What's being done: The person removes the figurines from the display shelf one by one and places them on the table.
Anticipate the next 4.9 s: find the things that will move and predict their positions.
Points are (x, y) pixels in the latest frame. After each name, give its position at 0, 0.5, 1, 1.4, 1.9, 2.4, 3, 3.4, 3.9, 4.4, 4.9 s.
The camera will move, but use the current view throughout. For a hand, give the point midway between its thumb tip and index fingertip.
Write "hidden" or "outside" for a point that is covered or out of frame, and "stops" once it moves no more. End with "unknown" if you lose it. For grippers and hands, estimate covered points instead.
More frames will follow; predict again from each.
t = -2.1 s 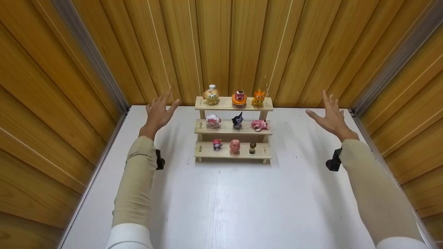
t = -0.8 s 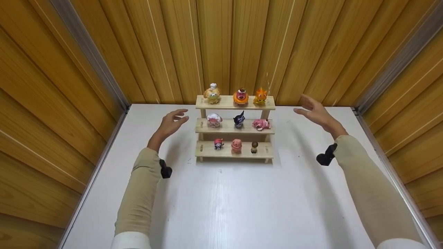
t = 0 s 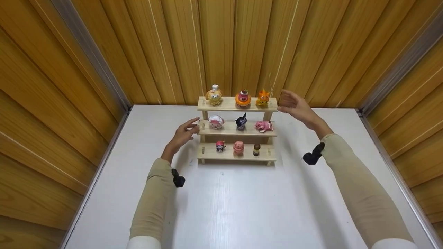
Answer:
right hand: (284, 102) (271, 101) (268, 100) (268, 100) (266, 100) (265, 102) (267, 101) (270, 101) (273, 103) (270, 104) (264, 108)

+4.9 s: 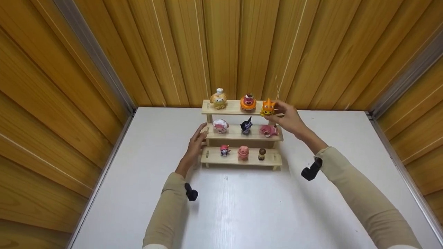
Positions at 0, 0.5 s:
orange spiky lizard figurine: (268, 108) (262, 116)
right hand: (270, 113) (263, 122)

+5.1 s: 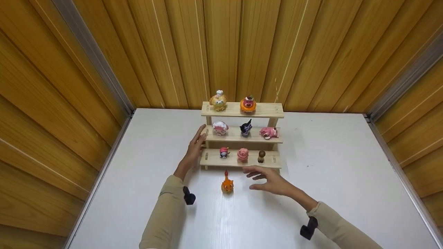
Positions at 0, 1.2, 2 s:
right hand: (250, 181) (264, 127) (262, 109)

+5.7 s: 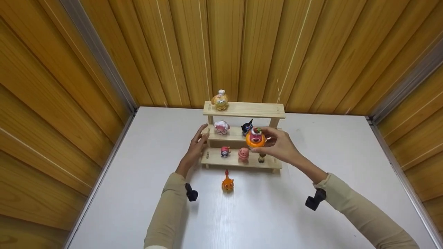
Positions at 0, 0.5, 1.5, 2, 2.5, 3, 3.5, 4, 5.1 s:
pink bear in orange pumpkin figurine: (255, 138) (254, 156) (253, 174) (251, 178) (250, 180) (248, 182) stops
right hand: (257, 143) (256, 160) (253, 178) (252, 181) (252, 184) (250, 186) (248, 185) (249, 184) (273, 167)

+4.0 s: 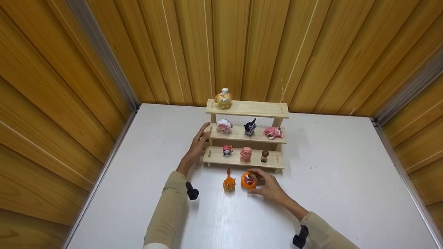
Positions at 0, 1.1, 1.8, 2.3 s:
right hand: (251, 184) (276, 167) (272, 135) (264, 109)

